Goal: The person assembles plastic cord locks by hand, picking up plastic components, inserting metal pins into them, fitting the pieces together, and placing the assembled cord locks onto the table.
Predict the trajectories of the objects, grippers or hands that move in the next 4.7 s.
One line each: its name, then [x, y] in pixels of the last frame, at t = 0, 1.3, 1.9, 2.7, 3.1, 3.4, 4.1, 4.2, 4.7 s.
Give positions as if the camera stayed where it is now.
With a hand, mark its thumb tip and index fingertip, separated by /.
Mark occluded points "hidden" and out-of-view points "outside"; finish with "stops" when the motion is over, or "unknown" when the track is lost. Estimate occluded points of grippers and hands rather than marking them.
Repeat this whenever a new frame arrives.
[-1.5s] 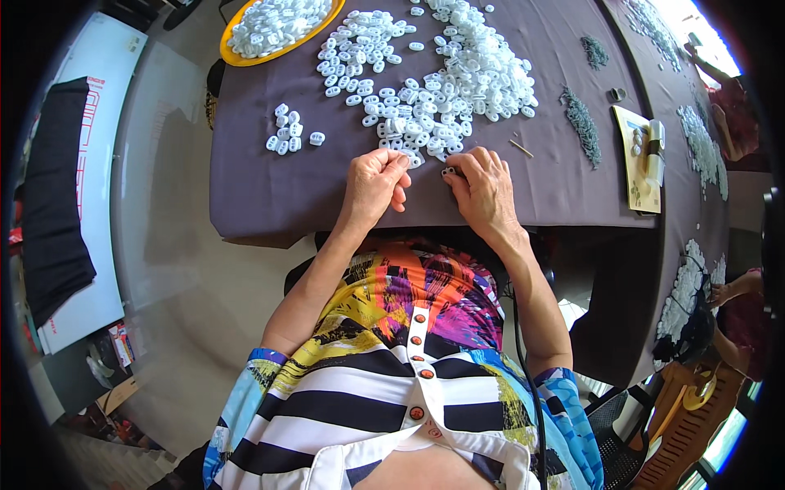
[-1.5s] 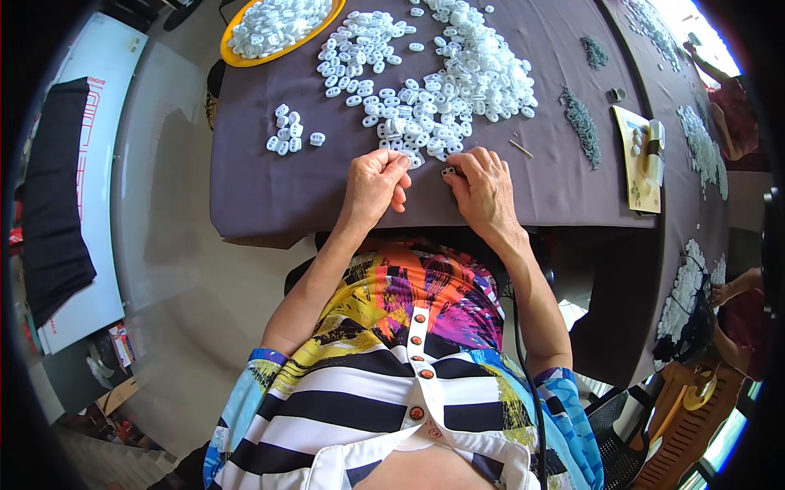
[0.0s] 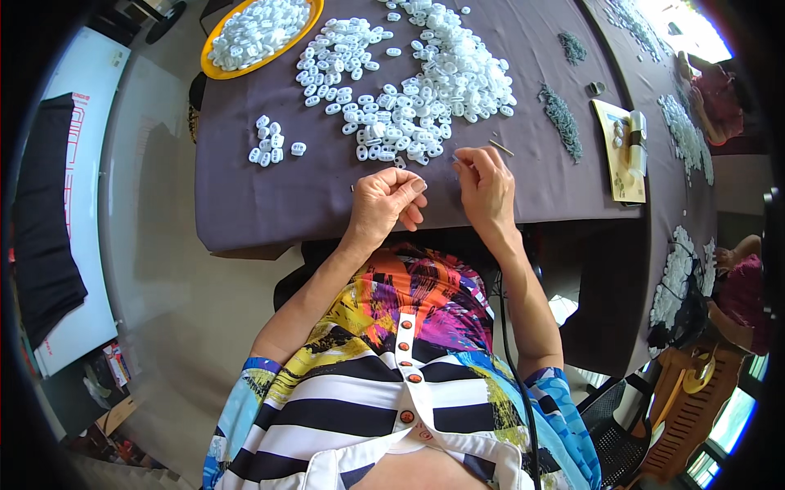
small white cord lock plunger: [422, 184] [419, 182] [418, 182] [415, 181] [414, 183] [413, 183] [380, 177] [380, 177] [393, 180]
tiny metal pin: [455, 158] [421, 180] [420, 181] [417, 180] [416, 179] hidden hidden hidden hidden
left hand: [420, 180]/[423, 184] [415, 175]/[420, 181] [415, 174]/[419, 181] [412, 173]/[418, 182] [409, 172]/[418, 180] [411, 174]/[418, 181] [373, 171]/[379, 175] [375, 171]/[380, 175] [388, 173]/[393, 177]
right hand: [460, 163]/[460, 156] [428, 170]/[425, 172] [426, 172]/[423, 175] [423, 176]/[421, 180] [425, 178]/[423, 179] [425, 177]/[421, 180] [408, 176]/[409, 169] [408, 177]/[409, 168] [415, 169]/[412, 159]

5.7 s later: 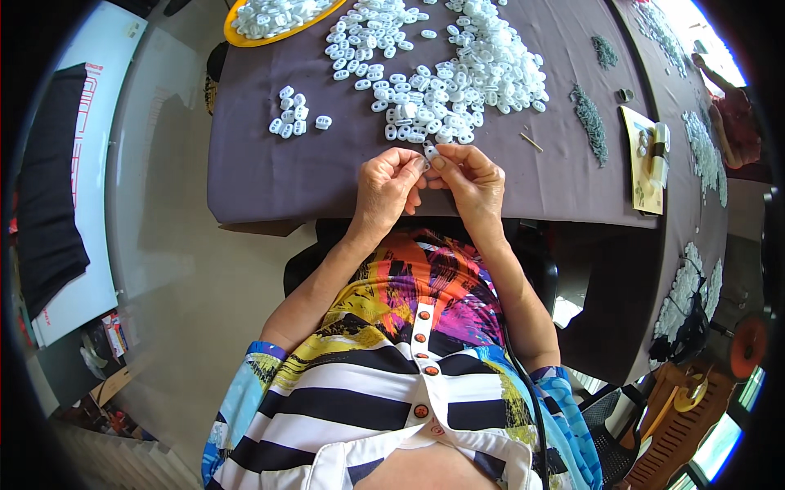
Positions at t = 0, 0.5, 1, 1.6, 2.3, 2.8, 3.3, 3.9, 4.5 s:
right hand: [438, 158]/[436, 150] [432, 165]/[431, 156] [431, 165]/[430, 155] [429, 174]/[435, 153] stops

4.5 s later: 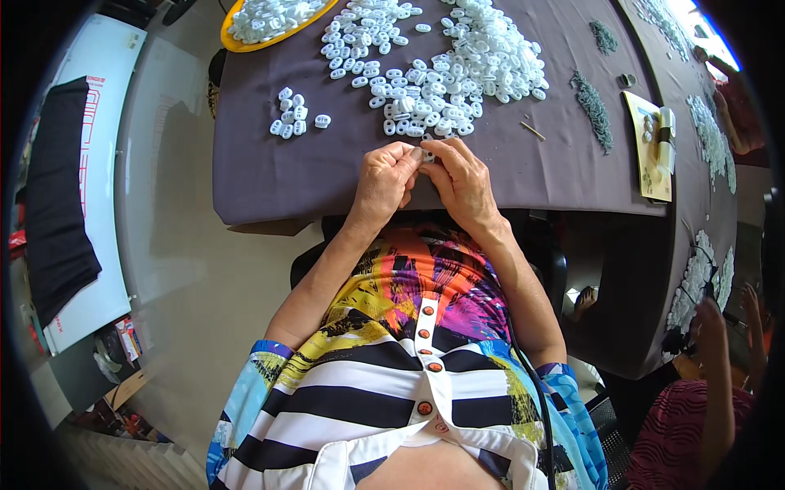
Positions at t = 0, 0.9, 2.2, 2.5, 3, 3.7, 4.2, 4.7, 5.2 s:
white oval cord lock housing: [427, 156] [423, 156] [426, 162] [428, 163] [429, 165] [426, 165] [428, 166] [420, 161] [312, 129]
left hand: [419, 147]/[421, 168] [416, 147]/[417, 168] [420, 151]/[426, 165] [421, 153]/[427, 168] [422, 156]/[428, 171] [422, 157]/[429, 169] [420, 158]/[427, 172] [414, 151]/[417, 169] [309, 123]/[302, 135]

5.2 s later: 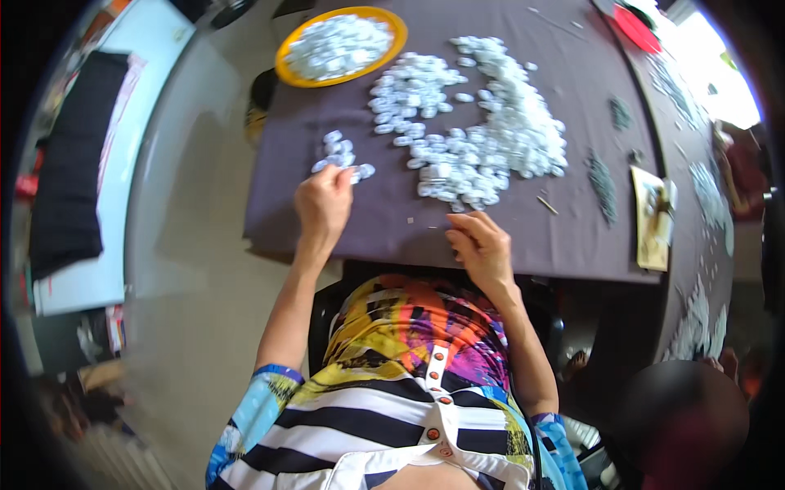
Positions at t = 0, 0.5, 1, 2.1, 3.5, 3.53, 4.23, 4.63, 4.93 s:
left hand: [348, 169]/[339, 180] [354, 159]/[351, 145] [349, 162]/[347, 149] [353, 162]/[351, 151] [440, 206]/[452, 201] [441, 206]/[451, 202] [457, 212]/[455, 210] stops
right hand: [453, 233]/[450, 219] [523, 216]/[522, 208] [584, 162]/[584, 160] [589, 167]/[589, 166] [508, 224]/[510, 220] [508, 224]/[510, 220] [483, 224]/[482, 222] [468, 219]/[468, 214] [465, 221]/[468, 213]

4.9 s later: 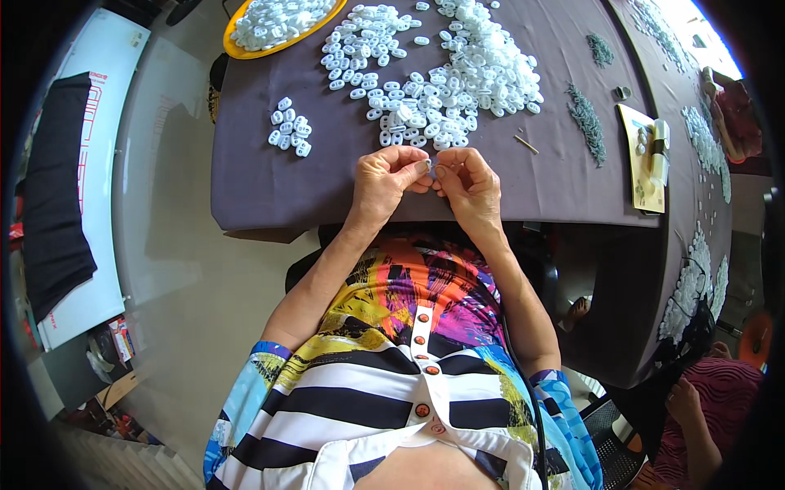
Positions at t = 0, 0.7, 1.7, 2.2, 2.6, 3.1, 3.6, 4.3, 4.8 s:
tiny metal pin: [434, 168] [433, 170] [432, 165] [429, 163] [428, 162] [434, 153] stops
white oval cord lock housing: hidden hidden hidden [472, 125] [476, 123] [459, 145] [452, 152] stops
right hand: [439, 169]/[441, 161] [439, 168]/[441, 164] [448, 167]/[452, 158] [477, 125]/[485, 119] [477, 128]/[484, 121] [465, 150]/[461, 139] [453, 157]/[450, 147] [444, 162]/[437, 154] [449, 155]/[444, 144]

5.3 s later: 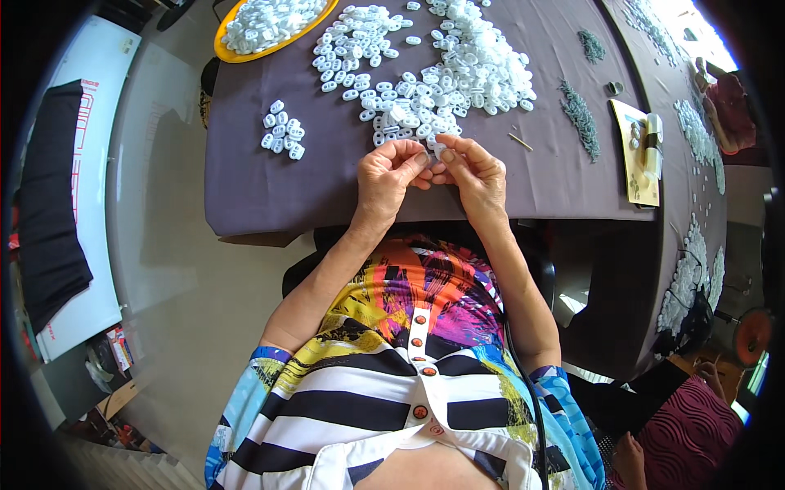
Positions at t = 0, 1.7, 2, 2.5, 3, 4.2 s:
right hand: [444, 152]/[439, 138] [445, 159]/[442, 143] [442, 161]/[439, 145] [441, 159]/[436, 145] [433, 167]/[434, 140] [427, 176]/[430, 149]

